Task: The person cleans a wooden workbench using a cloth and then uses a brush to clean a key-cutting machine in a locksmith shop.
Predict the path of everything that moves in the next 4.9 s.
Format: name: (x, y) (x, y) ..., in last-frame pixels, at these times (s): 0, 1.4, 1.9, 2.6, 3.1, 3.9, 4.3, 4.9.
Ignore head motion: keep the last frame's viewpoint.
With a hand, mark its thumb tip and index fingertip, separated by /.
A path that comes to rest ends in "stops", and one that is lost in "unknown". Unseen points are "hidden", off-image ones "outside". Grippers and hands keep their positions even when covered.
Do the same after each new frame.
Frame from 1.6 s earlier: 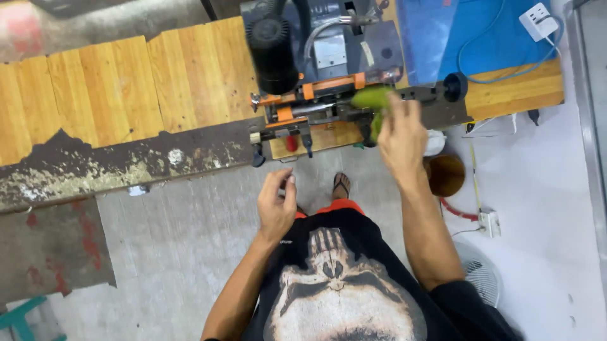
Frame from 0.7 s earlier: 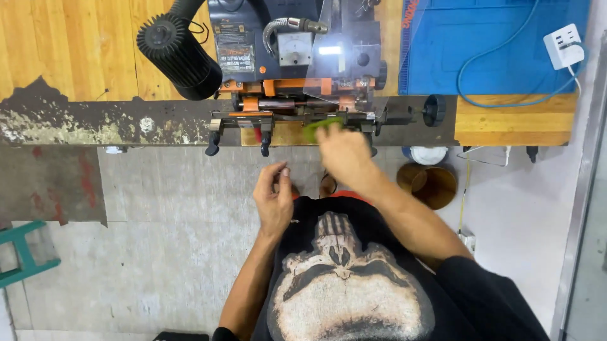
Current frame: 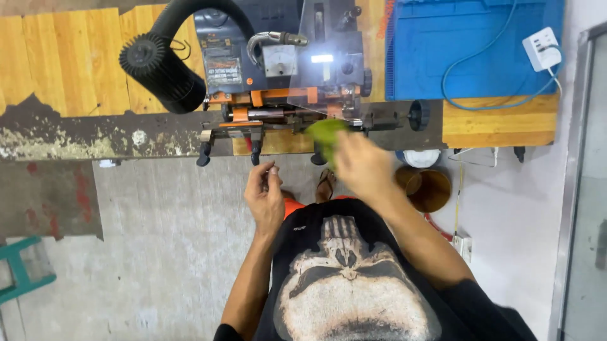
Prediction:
green cloth: (327, 134) (309, 99) (271, 104) (282, 98) (248, 83) (386, 143) (317, 135) (227, 196)
clear plastic machine guard: (340, 59) (340, 59) (340, 59) (340, 59) (340, 59) (320, 82) (268, 98) (276, 119)
left hand: (272, 168)/(274, 161) (372, 180)/(372, 173) (236, 196)/(244, 197) (214, 179)/(217, 182) (257, 186)/(263, 187) (287, 126)/(292, 131) (204, 112)/(211, 133) (204, 239)/(210, 240)
right hand: (337, 150)/(334, 138) (303, 111)/(306, 99) (276, 118)/(269, 100) (277, 117)/(285, 103) (237, 109)/(238, 95) (392, 138)/(400, 125) (320, 142)/(322, 130) (234, 206)/(227, 194)

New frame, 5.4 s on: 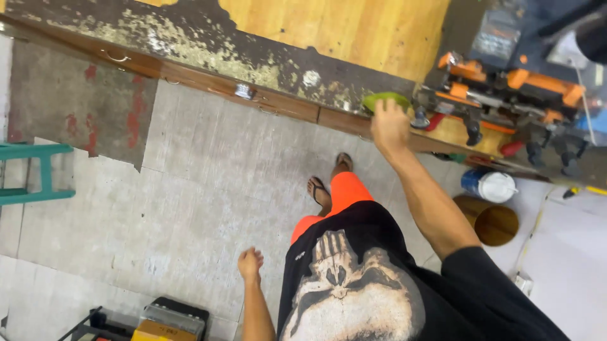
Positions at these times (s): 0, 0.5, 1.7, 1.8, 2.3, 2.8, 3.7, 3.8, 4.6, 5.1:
green cloth: (384, 101) (337, 65) (397, 37) (389, 13) (391, 28) (292, 6) (227, 21) (224, 29) (201, 22) (211, 11)
left hand: (254, 244)/(256, 245) (232, 181)/(237, 183) (183, 108)/(189, 111) (184, 116)/(187, 121) (190, 120)/(195, 123) (174, 143)/(177, 147) (233, 49)/(224, 22) (220, 47)/(210, 23) (191, 50)/(187, 21) (196, 26)/(203, 12)
right hand: (376, 115)/(375, 102) (344, 83)/(339, 72) (393, 57)/(406, 42) (383, 32)/(397, 13) (405, 23)/(412, 15) (293, 27)/(293, 9) (341, 164)/(345, 157) (341, 180)/(346, 175) (271, 153)/(277, 155) (276, 184)/(279, 186)

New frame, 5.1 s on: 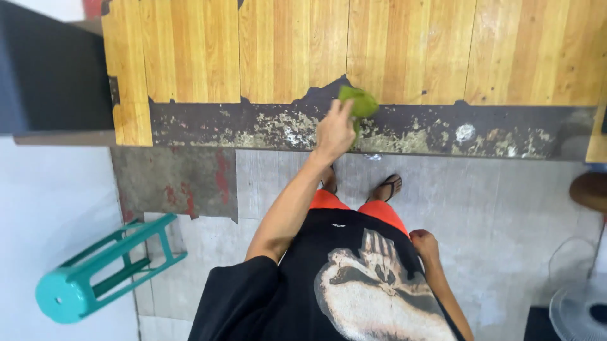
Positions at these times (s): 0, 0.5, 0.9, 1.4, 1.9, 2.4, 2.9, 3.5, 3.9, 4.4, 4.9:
green cloth: (358, 102) (462, 117) (395, 122) (459, 104) (499, 92) (478, 88) (500, 95) (435, 124) (186, 126) (218, 109) (275, 86)
left hand: (344, 121)/(350, 106) (450, 140)/(450, 116) (410, 139)/(399, 124) (470, 123)/(460, 103) (495, 114)/(493, 90) (467, 99)/(470, 76) (483, 114)/(494, 95) (415, 141)/(429, 119) (200, 150)/(186, 132) (227, 123)/(224, 114) (274, 108)/(270, 93)
right hand: (414, 231)/(414, 230) (458, 239)/(456, 239) (478, 244)/(476, 242) (481, 251)/(474, 249) (481, 239)/(477, 237) (465, 224)/(459, 222) (443, 217)/(442, 224) (455, 179)/(453, 183) (443, 193)/(441, 193) (395, 181)/(396, 179) (380, 184)/(381, 184)

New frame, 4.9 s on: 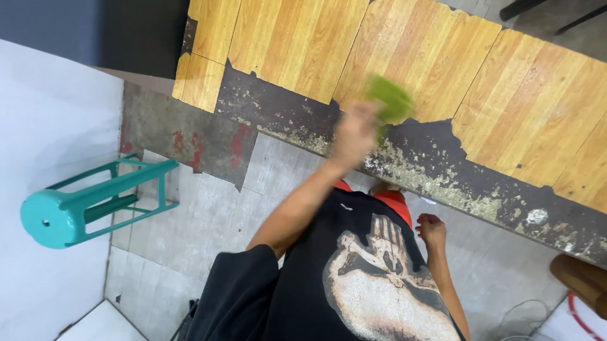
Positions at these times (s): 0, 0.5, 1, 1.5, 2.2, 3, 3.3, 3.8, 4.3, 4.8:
green cloth: (388, 100) (270, 40) outside outside (432, 65) (407, 97) (405, 129) (410, 161) (463, 167) (509, 162)
left hand: (374, 121)/(380, 106) (273, 65)/(272, 48) (288, 26)/(292, 12) outside (419, 86)/(425, 62) (296, 117)/(277, 99) (297, 116)/(281, 100) (299, 117)/(285, 101) (298, 116)/(284, 100) (299, 109)/(283, 98)
right hand: (421, 218)/(420, 216) (411, 216)/(408, 216) (411, 228)/(407, 226) (425, 232)/(419, 233) (428, 217)/(429, 212) (410, 120)/(415, 107) (409, 149)/(410, 139) (428, 182)/(428, 166) (471, 191)/(471, 179) (509, 187)/(513, 173)

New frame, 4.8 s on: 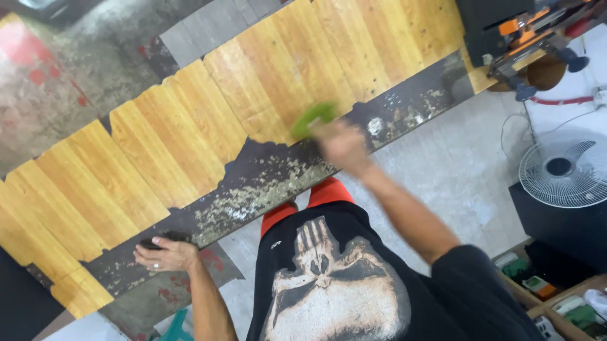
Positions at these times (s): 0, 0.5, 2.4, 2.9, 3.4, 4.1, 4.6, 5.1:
green cloth: (313, 119) (287, 85) (393, 72) (422, 78) (424, 96) (369, 92) (365, 57) (368, 65)
left hand: (153, 239)/(135, 245) (154, 234)/(137, 243) (164, 193)/(146, 193) (282, 127)/(261, 117) (288, 121)/(261, 114) (284, 123)/(262, 115) (287, 123)/(265, 113) (383, 79)/(357, 66)
right hand: (333, 132)/(323, 124) (301, 99)/(288, 96) (385, 92)/(386, 86) (410, 99)/(411, 86) (423, 115)/(418, 103) (379, 108)/(372, 97) (370, 72)/(368, 58) (373, 108)/(382, 87)

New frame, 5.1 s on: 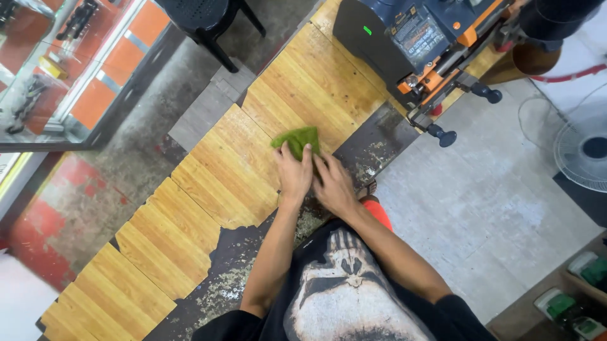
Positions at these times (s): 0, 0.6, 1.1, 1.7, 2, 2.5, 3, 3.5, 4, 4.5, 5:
green cloth: (297, 141) (290, 53) (338, 88) (344, 114) (355, 112) (466, 125) (452, 125) (533, 113) outside (606, 34) outside
clear plastic machine guard: (602, 14) (602, 14) (602, 14) (602, 14) (602, 14) (602, 14) (602, 14) (602, 14) (542, 6) (458, 34) (424, 56)
left hand: (312, 150)/(289, 143) (296, 65)/(292, 53) (341, 95)/(339, 87) (345, 117)/(325, 106) (350, 120)/(354, 115) (444, 133)/(448, 121) (439, 131)/(439, 120) (534, 149)/(547, 122) (495, 94)/(482, 85) (469, 97)/(440, 107) (442, 116)/(439, 113)
right hand: (312, 175)/(314, 156) (404, 229)/(404, 225) (407, 244)/(406, 243) (421, 204)/(418, 200) (442, 179)/(437, 174) (484, 178)/(478, 173) (488, 174)/(481, 167) (532, 129)/(519, 122) outside outside outside

